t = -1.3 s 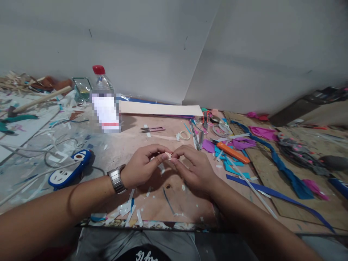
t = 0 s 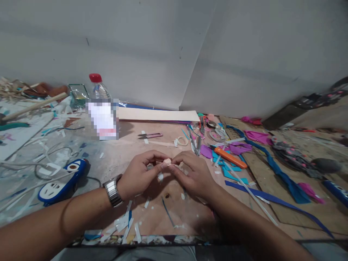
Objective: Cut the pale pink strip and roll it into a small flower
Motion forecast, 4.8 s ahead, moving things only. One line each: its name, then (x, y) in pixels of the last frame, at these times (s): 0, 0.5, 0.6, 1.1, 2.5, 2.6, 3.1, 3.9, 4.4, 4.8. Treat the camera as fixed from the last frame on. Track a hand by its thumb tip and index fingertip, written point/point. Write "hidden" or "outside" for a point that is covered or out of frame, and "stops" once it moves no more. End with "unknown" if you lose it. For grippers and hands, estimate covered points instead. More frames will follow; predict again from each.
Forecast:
pale pink crepe paper strip: (167, 162) (164, 160) (164, 158) (167, 163) (167, 165) (167, 165) (168, 169) (169, 168) (167, 166) (163, 159)
left hand: (170, 165)/(170, 160) (167, 162)/(167, 158) (166, 160)/(167, 157) (168, 165)/(173, 161) (168, 169)/(170, 161) (168, 169)/(171, 161) (169, 172)/(171, 167) (172, 172)/(172, 167) (171, 168)/(173, 167) (166, 160)/(167, 151)
right hand: (170, 166)/(172, 167) (168, 168)/(170, 165) (169, 167)/(170, 164) (171, 166)/(171, 169) (170, 168)/(172, 173) (170, 168)/(171, 173) (170, 170)/(173, 177) (173, 169)/(175, 177) (168, 170)/(172, 178) (170, 168)/(165, 164)

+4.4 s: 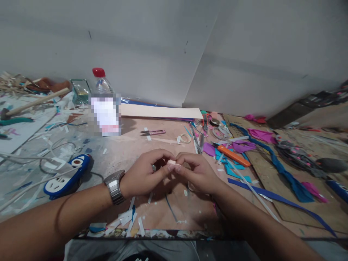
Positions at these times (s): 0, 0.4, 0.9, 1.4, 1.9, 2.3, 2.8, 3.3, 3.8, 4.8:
pale pink crepe paper strip: (171, 162) (167, 155) (170, 156) (172, 159) (171, 160) (171, 161) (168, 160) (171, 162) (171, 163) (167, 161)
left hand: (175, 165)/(177, 164) (170, 156)/(171, 148) (171, 157)/(172, 150) (174, 164)/(177, 155) (172, 162)/(176, 157) (172, 163)/(176, 161) (172, 163)/(173, 160) (173, 165)/(175, 162) (177, 169)/(175, 165) (168, 164)/(171, 161)
right hand: (173, 167)/(176, 174) (174, 164)/(169, 161) (176, 162)/(174, 163) (177, 162)/(176, 164) (176, 163)/(174, 165) (175, 163)/(174, 166) (175, 164)/(174, 164) (177, 164)/(176, 166) (177, 164)/(177, 167) (174, 167)/(173, 165)

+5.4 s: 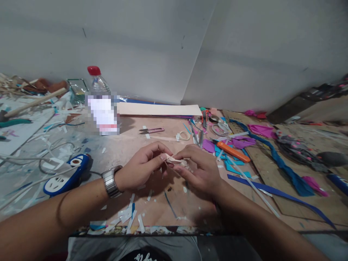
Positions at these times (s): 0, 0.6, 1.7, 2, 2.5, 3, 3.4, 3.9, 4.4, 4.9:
pale pink crepe paper strip: (169, 158) (168, 162) (166, 159) (168, 161) (167, 159) (167, 162) (168, 169) (168, 158) stops
left hand: (169, 154)/(172, 158) (164, 159)/(170, 162) (172, 164)/(170, 159) (173, 167)/(172, 159) (169, 166)/(176, 152) (170, 169)/(178, 151) (172, 174)/(181, 148) (172, 161)/(172, 152) (172, 156)/(172, 154) (171, 154)/(170, 156)
right hand: (174, 165)/(174, 161) (174, 162)/(173, 164) (172, 162)/(172, 165) (170, 164)/(172, 167) (171, 165)/(169, 165) (169, 167)/(173, 163) (170, 173)/(165, 165) (171, 165)/(166, 155) (170, 164)/(168, 154) (171, 161)/(174, 160)

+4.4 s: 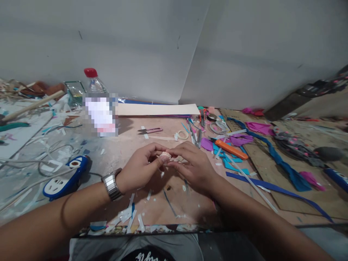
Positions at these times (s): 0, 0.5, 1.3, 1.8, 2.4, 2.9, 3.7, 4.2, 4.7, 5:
left hand: (170, 155)/(170, 153) (169, 153)/(168, 155) (171, 159)/(172, 155) (173, 161)/(173, 157) (171, 156)/(173, 154) (172, 160)/(175, 157) (169, 158)/(169, 155) (169, 162)/(169, 155) (166, 157)/(169, 156) (167, 160)/(170, 157)
right hand: (168, 163)/(166, 153) (169, 160)/(172, 159) (170, 162)/(172, 163) (170, 161)/(172, 162) (171, 158)/(171, 161) (170, 160)/(170, 161) (171, 158)/(170, 159) (170, 160)/(172, 161) stops

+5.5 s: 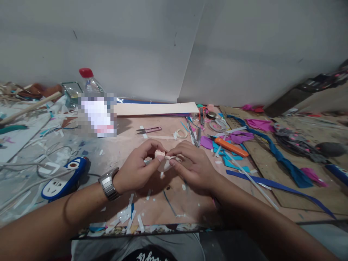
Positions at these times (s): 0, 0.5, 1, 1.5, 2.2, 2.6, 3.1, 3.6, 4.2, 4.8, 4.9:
pale pink crepe paper strip: (160, 155) (161, 156) (161, 157) (163, 160) (166, 157) (169, 156) (169, 160) (166, 166) (166, 168) (166, 165) (168, 163)
left hand: (164, 155)/(164, 153) (163, 155)/(166, 146) (163, 155)/(166, 150) (163, 161)/(167, 148) (165, 155)/(164, 149) (166, 153)/(161, 160) (165, 153)/(160, 162) (160, 162)/(160, 162) (161, 156)/(158, 163) (160, 148)/(159, 161) (161, 150)/(159, 161)
right hand: (170, 161)/(167, 158) (170, 161)/(167, 159) (170, 161)/(170, 162) (169, 162)/(170, 164) (171, 162)/(170, 153) (175, 157)/(175, 149) (174, 163)/(173, 156) (174, 174)/(171, 165) (173, 176)/(169, 171) (173, 173)/(172, 164) (174, 171)/(174, 161)

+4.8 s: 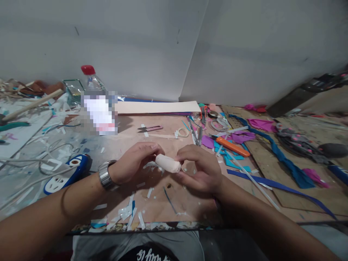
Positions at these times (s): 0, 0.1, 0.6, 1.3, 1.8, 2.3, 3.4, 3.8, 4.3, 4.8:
pale pink crepe paper strip: (168, 163) (169, 161) (167, 157) (172, 156) (165, 156) (163, 155) (165, 157) (166, 160) (165, 163) (164, 168)
left hand: (161, 146)/(161, 159) (163, 149)/(161, 159) (161, 144)/(160, 152) (167, 161)/(173, 158) (165, 158)/(168, 153) (165, 157)/(165, 152) (166, 161)/(172, 146) (169, 166)/(177, 146) (170, 171)/(178, 139) (167, 175)/(175, 136)
right hand: (175, 172)/(174, 162) (176, 169)/(175, 160) (174, 165)/(174, 157) (170, 160)/(166, 154) (170, 162)/(168, 144) (172, 158)/(171, 158) (171, 158)/(172, 157) (171, 159)/(172, 158) (169, 167)/(162, 157) (166, 175)/(161, 163)

